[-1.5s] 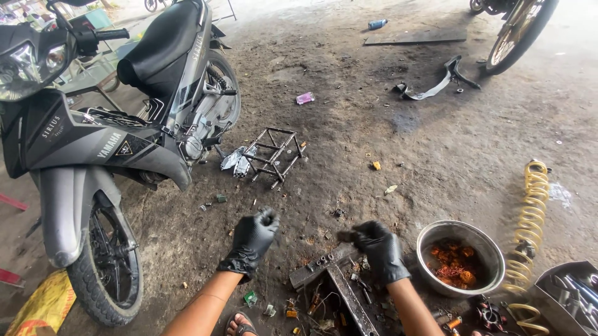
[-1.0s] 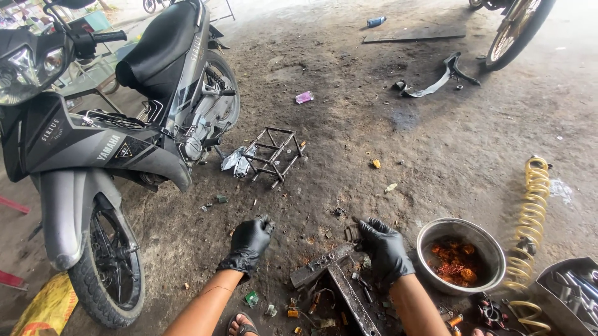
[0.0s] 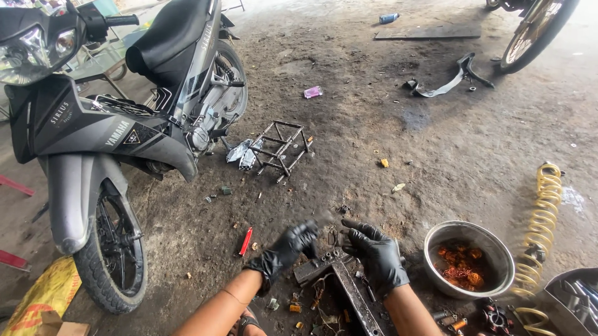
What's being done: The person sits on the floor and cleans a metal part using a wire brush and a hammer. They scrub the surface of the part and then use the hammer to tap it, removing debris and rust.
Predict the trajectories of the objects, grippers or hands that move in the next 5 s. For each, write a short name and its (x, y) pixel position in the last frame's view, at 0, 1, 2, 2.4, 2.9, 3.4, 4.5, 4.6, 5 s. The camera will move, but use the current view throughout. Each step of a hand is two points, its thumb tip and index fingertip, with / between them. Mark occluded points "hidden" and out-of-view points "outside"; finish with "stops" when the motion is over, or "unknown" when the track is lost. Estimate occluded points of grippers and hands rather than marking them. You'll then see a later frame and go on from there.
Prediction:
small dark metal core piece: (346, 237) (350, 242) (334, 249) (345, 232) (356, 226) (339, 242) (355, 222) (350, 226) (339, 236)
tangle of thin dark wire: (318, 227) (318, 226) (324, 236) (332, 255) (320, 255) (326, 249) (309, 264) (311, 248) (323, 237)
left hand: (317, 234)/(328, 223) (310, 222)/(314, 222) (322, 237)/(325, 232) (326, 254)/(329, 249) (313, 252)/(315, 251) (331, 259)/(339, 237) (308, 265)/(307, 262) (307, 254)/(312, 242) (330, 241)/(333, 235)
right hand: (352, 232)/(346, 222) (346, 240)/(342, 239) (343, 249)/(335, 252) (361, 230)/(354, 230) (369, 226)/(365, 227) (355, 235)/(349, 244) (374, 220)/(367, 225) (368, 225)/(363, 230) (352, 234)/(344, 241)

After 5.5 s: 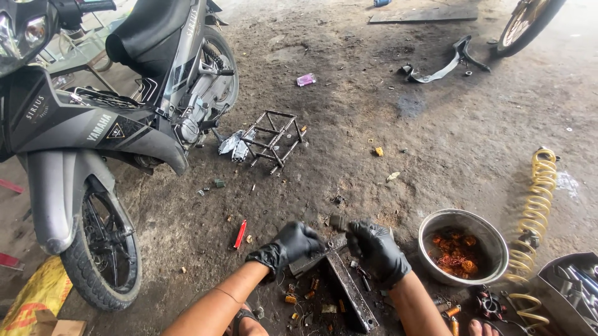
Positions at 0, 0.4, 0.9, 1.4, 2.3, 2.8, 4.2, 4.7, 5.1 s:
small dark metal core piece: (340, 223) (341, 234) (338, 227) (330, 249) (365, 209) (350, 221) (349, 221) (339, 236) (338, 227)
tangle of thin dark wire: (322, 245) (318, 223) (318, 243) (323, 229) (319, 248) (331, 229) (328, 230) (316, 218) (323, 221)
left hand: (320, 243)/(318, 242) (311, 222)/(316, 222) (316, 259)/(329, 229) (323, 231)/(325, 227) (317, 250)/(315, 252) (333, 238)/(333, 217) (325, 228)/(330, 226) (307, 208)/(312, 213) (316, 223)/(321, 213)
right hand: (353, 225)/(347, 231) (350, 232)/(346, 233) (354, 228)/(346, 232) (342, 242)/(336, 243) (377, 214)/(368, 214) (362, 218)/(346, 216) (359, 224)/(346, 218) (352, 231)/(345, 230) (346, 227)/(337, 230)

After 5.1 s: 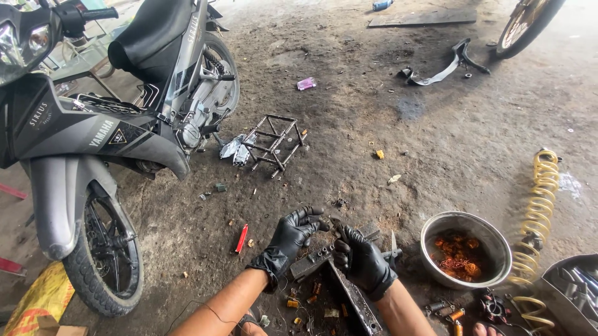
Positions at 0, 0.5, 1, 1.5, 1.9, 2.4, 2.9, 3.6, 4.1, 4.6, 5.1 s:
small dark metal core piece: (339, 229) (335, 233) (327, 231) (335, 223) (332, 229) (327, 232) (323, 230) (331, 234) (331, 226) (333, 224) (338, 232)
tangle of thin dark wire: (324, 222) (325, 236) (320, 238) (322, 227) (322, 228) (316, 229) (314, 232) (317, 230) (319, 230) (316, 228) (317, 220)
left hand: (317, 224)/(322, 214) (330, 235)/(333, 224) (323, 240)/(327, 228) (323, 229)/(325, 219) (324, 231)/(325, 219) (320, 237)/(321, 223) (324, 243)/(323, 230) (322, 244)/(322, 221) (324, 236)/(325, 223) (320, 226)/(324, 227) (316, 226)/(321, 218)
right hand: (347, 229)/(338, 231) (344, 230)/(337, 240) (339, 233)/(340, 248) (340, 238)/(337, 225) (329, 244)/(334, 227) (328, 246)/(334, 229) (336, 237)/(329, 232) (343, 233)/(334, 244) (337, 241)/(335, 228) (342, 236)/(335, 227) (347, 236)/(332, 234)

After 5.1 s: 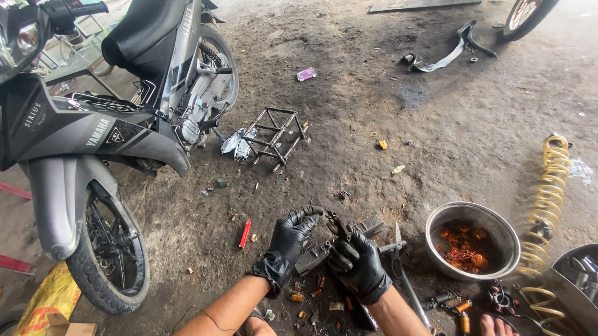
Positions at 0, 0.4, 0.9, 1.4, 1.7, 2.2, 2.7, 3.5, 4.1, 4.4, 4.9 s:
small dark metal core piece: (339, 227) (360, 241) hidden hidden hidden hidden hidden hidden hidden hidden hidden
tangle of thin dark wire: (318, 215) (299, 211) (312, 235) (329, 228) (341, 233) (329, 228) (318, 244) (346, 208) (356, 239) (362, 235) (349, 227)
left hand: (317, 221)/(322, 213) (298, 209)/(305, 205) (312, 207)/(326, 203) (321, 220)/(328, 210) (327, 238)/(328, 220) (330, 229)/(331, 226) (324, 226)/(325, 225) (301, 282)/(282, 231) (313, 254)/(312, 249) (310, 254)/(311, 249) (288, 217)/(296, 217)
right hand: (348, 230)/(333, 228) (354, 241)/(352, 237) (304, 257)/(302, 244) (341, 228)/(336, 236) (366, 215)/(355, 220) (359, 221)/(353, 211) (311, 255)/(310, 249) (351, 192)/(346, 190) (359, 219)/(353, 216) (365, 216)/(357, 216) (349, 226)/(344, 214)

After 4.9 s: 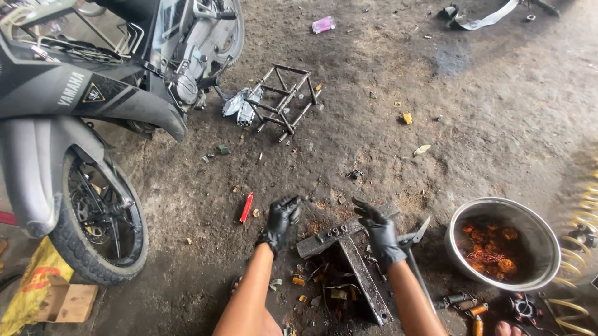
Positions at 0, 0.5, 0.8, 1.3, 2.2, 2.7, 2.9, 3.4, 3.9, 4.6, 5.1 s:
tangle of thin dark wire: (364, 217) (358, 210) (365, 215) (355, 217) (347, 217) (348, 222) (360, 220) (381, 208) (370, 217) (350, 210) (349, 222)
left hand: (297, 200)/(305, 201) (366, 200)/(376, 190) (346, 194)/(344, 186) (368, 235)/(362, 185) (332, 175)/(346, 168) (329, 169)/(343, 170) (346, 172)/(355, 165) (341, 174)/(325, 155) (368, 253)/(374, 183) (345, 191)/(363, 186) (363, 198)/(366, 195)
right hand: (364, 216)/(360, 202) (346, 220)/(346, 203) (362, 212)/(358, 216) (359, 227)/(359, 205) (326, 243)/(362, 187) (335, 233)/(339, 213) (343, 226)/(348, 211) (379, 210)/(378, 204) (363, 226)/(361, 213) (336, 235)/(351, 202) (337, 239)/(335, 223)

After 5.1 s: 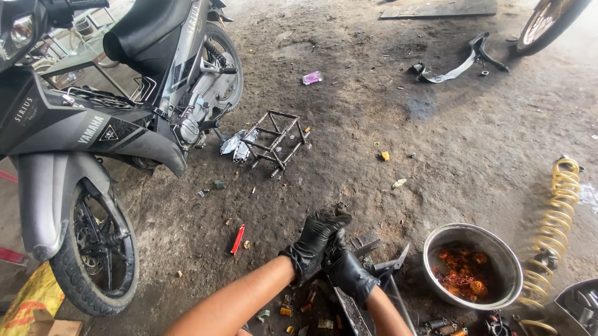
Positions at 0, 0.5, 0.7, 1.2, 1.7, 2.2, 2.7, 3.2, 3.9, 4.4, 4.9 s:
tangle of thin dark wire: (335, 245) (324, 262) (334, 236) (343, 238) (335, 240) (393, 233) (370, 240) (344, 235) (349, 242) (356, 245) (350, 254)
left hand: (344, 218)/(347, 217) (327, 206)/(328, 221) (338, 220)/(336, 223) (336, 241)/(337, 235) (340, 228)/(350, 208) (341, 223)/(333, 200) (356, 233)/(349, 221) (326, 215)/(339, 201) (347, 249)/(343, 209) (359, 267)/(346, 201) (335, 232)/(338, 232)
right hand: (325, 263)/(323, 249) (319, 275)/(316, 265) (335, 260)/(329, 254) (343, 256)/(340, 233) (326, 256)/(326, 239) (381, 227)/(376, 233) (392, 230)/(385, 229) (341, 245)/(342, 233) (354, 238)/(343, 236) (350, 244)/(349, 243) (376, 229)/(352, 228)

